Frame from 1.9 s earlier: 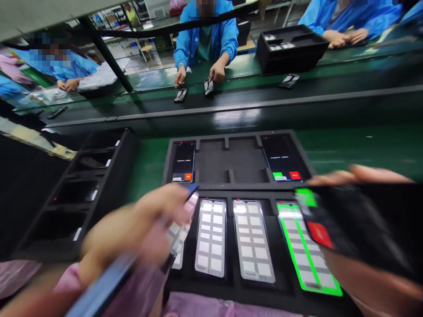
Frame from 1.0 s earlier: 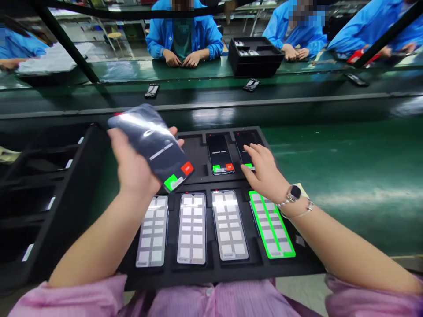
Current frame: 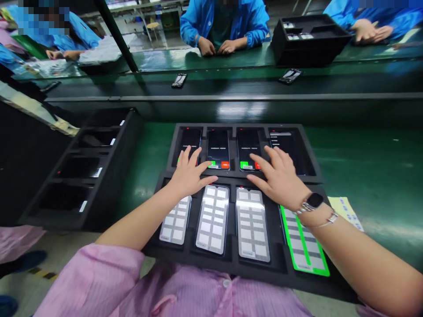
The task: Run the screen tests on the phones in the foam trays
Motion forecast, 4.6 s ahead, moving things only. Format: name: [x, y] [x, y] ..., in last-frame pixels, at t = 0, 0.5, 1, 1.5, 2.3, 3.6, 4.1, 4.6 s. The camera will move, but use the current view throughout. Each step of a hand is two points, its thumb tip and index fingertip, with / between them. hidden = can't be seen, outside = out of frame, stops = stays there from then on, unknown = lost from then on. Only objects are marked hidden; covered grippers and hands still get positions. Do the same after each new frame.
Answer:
left hand: [213, 177]/[210, 162] [184, 177]/[178, 163] [215, 161]/[212, 148] [216, 160]/[209, 144] [218, 159]/[211, 143] [193, 157]/[182, 141] [192, 157]/[182, 141] [190, 159]/[178, 141]
right hand: [249, 174]/[251, 157] [270, 177]/[279, 152] [246, 167]/[249, 148] [242, 167]/[247, 149] [254, 162]/[262, 144] [275, 160]/[288, 143] [273, 163]/[283, 144] [299, 166]/[303, 150]

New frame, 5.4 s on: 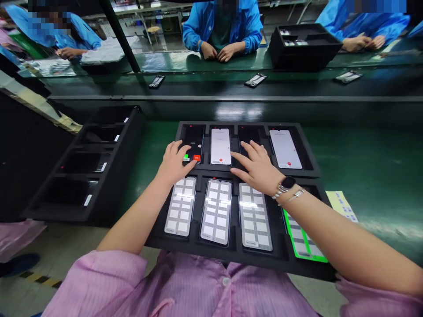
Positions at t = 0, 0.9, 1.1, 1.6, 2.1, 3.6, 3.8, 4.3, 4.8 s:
right hand: [234, 169]/[232, 155] [295, 166]/[296, 154] [295, 166]/[293, 156] [256, 165]/[251, 154] [243, 169]/[246, 153] [246, 156]/[254, 140] [246, 155]/[254, 141] [256, 166]/[263, 150] [255, 166]/[263, 150]

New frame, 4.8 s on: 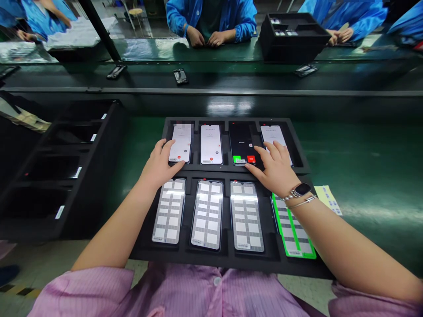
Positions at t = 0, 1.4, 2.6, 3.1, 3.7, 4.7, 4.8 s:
left hand: [181, 161]/[173, 141] [205, 197]/[206, 182] [197, 189]/[198, 180] [196, 190]/[197, 182] [195, 190]/[195, 180] [192, 187]/[191, 177] [192, 187]/[190, 177]
right hand: [246, 163]/[254, 147] [258, 165]/[256, 151] [252, 166]/[249, 153] [289, 186]/[280, 171] [299, 210]/[282, 199] [301, 207]/[283, 198] [300, 216]/[282, 206]

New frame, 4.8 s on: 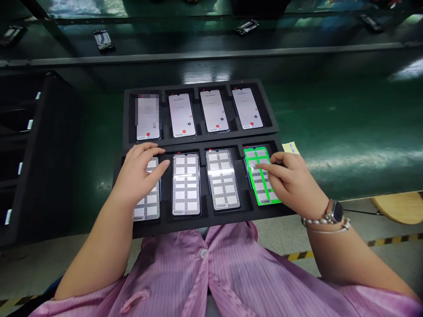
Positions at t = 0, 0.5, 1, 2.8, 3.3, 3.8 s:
blue-edged smartphone: [147, 117] [147, 117] [147, 117] [145, 107] [96, 119] hidden
blue-edged smartphone: [247, 107] [247, 107] [247, 107] hidden [334, 95] [294, 114]
left hand: [165, 160]/[164, 152] [165, 160]/[164, 152] [166, 160]/[164, 152] [135, 102]/[134, 96] unknown
right hand: [269, 169]/[255, 164] [275, 174]/[263, 167] [275, 181]/[264, 174] unknown

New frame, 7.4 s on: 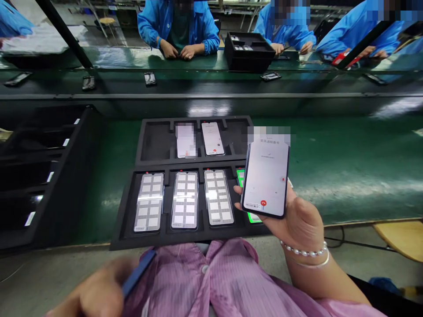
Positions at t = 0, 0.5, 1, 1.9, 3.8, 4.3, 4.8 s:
blue-edged smartphone: [186, 140] [186, 140] [186, 140] [186, 140] hidden hidden [130, 159]
blue-edged smartphone: [212, 138] [212, 138] [212, 138] [212, 138] hidden hidden [266, 159]
blue-edged smartphone: [266, 173] [248, 128] [240, 136] stops
right hand: [295, 193]/[268, 162] [253, 119]/[244, 127] [241, 140]/[244, 134] [239, 132]/[249, 123] unknown

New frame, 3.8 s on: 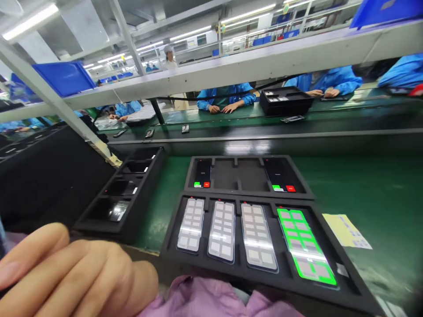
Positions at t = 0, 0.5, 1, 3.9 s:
blue-edged smartphone: hidden hidden [306, 200] [421, 255]

